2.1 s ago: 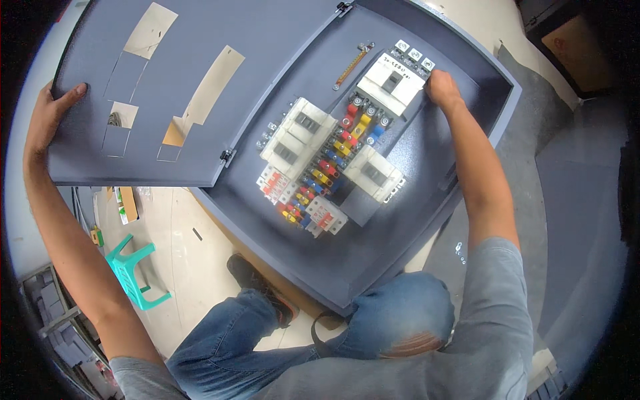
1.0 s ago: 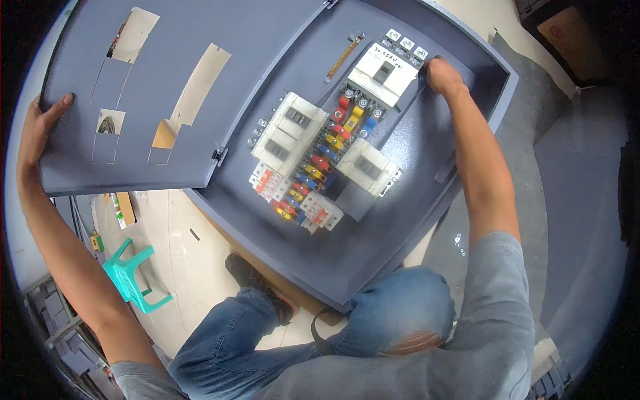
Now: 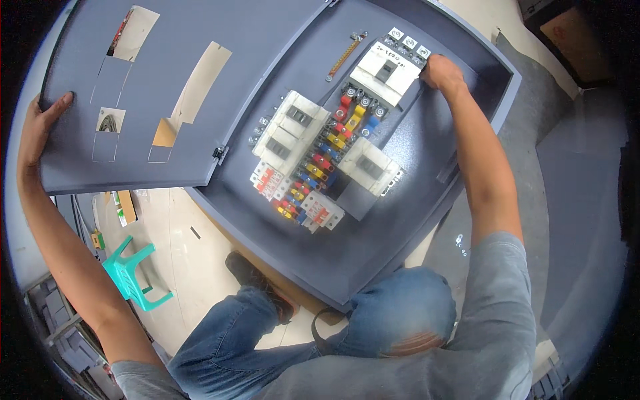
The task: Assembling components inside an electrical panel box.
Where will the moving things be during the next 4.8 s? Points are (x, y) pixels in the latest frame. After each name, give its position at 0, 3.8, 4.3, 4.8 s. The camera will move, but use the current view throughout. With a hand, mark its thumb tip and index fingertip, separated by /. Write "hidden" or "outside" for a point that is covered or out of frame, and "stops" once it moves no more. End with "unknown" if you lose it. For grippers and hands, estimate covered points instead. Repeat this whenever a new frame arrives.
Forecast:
small metal fasteners: hidden hidden (464, 253) (457, 242)
right hand: (432, 70)/(431, 68) (381, 20)/(386, 14) (466, 254)/(470, 249) (459, 246)/(461, 246)

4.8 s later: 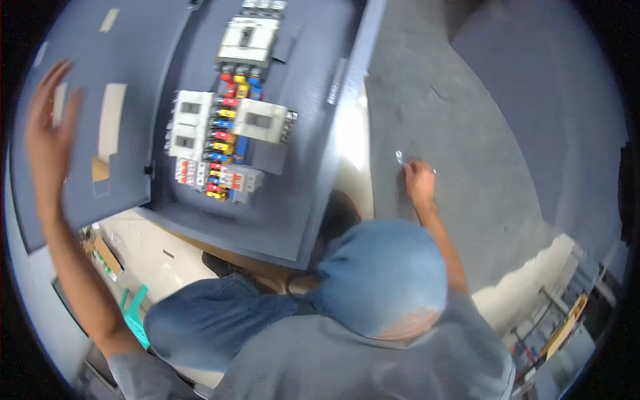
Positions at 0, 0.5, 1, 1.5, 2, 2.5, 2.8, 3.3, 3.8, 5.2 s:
small metal fasteners: (406, 164) (411, 144) (323, 9) hidden hidden hidden hidden (348, 40) (345, 42) hidden
left hand: (113, 72)/(114, 40) (360, 94)/(373, 82) (304, 8)/outside (246, 17)/(250, 13) (261, 21)/(267, 20) (258, 19)/(265, 17) (244, 8)/(249, 3) (336, 46)/(336, 36) (336, 46)/(339, 39) (258, 19)/(263, 18)
right hand: (410, 167)/(412, 167) (407, 143)/(407, 142) (331, 8)/(328, 13) (326, 59)/(330, 56) (330, 59)/(333, 55) (331, 61)/(335, 59) (327, 58)/(333, 46) (350, 43)/(352, 31) (348, 35)/(350, 26) (342, 56)/(345, 47)

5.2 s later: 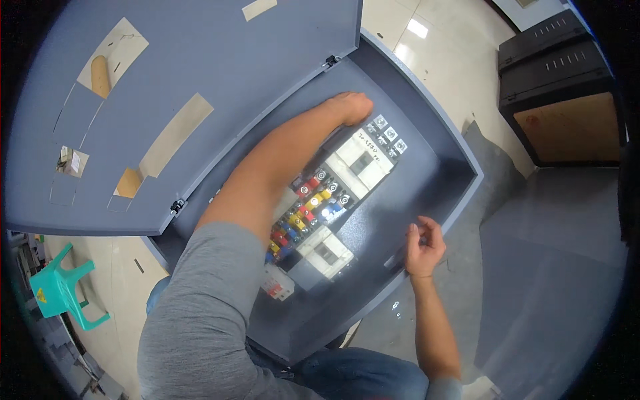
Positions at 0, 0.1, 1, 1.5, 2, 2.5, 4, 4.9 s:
left hand: (356, 116)/(358, 116) (354, 115)/(357, 115) (356, 120)/(363, 122) (358, 120)/(364, 120) (355, 124)/(361, 125) (355, 117)/(355, 113) (351, 110)/(350, 102) (356, 104)/(371, 92)

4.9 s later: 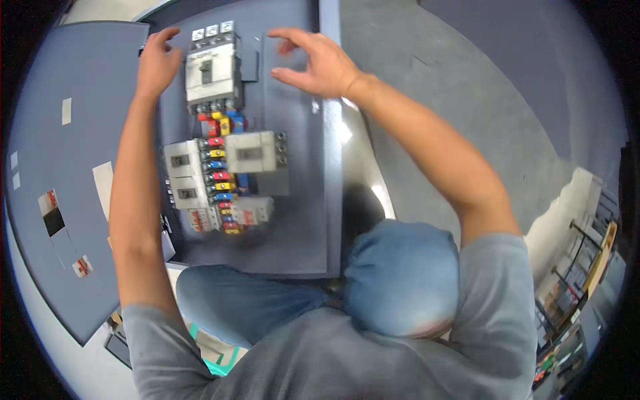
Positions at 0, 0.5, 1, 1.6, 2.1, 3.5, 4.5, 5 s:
small silver flat washer: hidden (397, 136) (397, 136) (397, 136) hidden hidden hidden (202, 128)
left hand: (175, 50)/(176, 32) (156, 201)/(163, 176) (151, 232)/(152, 209) (157, 244)/(156, 228) (158, 243)/(154, 228) (130, 230)/(131, 225) (164, 221)/(163, 217) (156, 223)/(162, 218)
right hand: (291, 63)/(291, 44) (419, 151)/(423, 142) (401, 143)/(405, 138) (403, 137)/(406, 129) (408, 129)/(412, 126) (202, 233)/(203, 228) (231, 222)/(232, 214) (228, 222)/(230, 214)

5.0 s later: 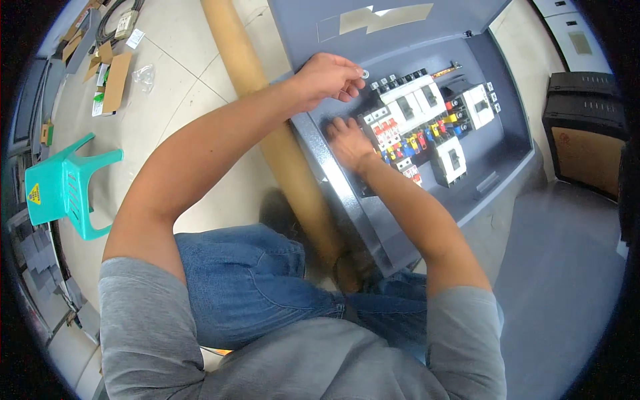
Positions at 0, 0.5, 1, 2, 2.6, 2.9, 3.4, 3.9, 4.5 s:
left hand: (364, 72)/(362, 77) (366, 75)/(365, 79) (373, 86)/(370, 88) (355, 100)/(352, 93) (355, 104)/(352, 98) (355, 106)/(351, 100) (353, 108)/(350, 102) stops
right hand: (334, 146)/(338, 143) (336, 147)/(337, 140) (384, 100)/(386, 94) (365, 204)/(363, 202) (361, 198)/(361, 197) stops

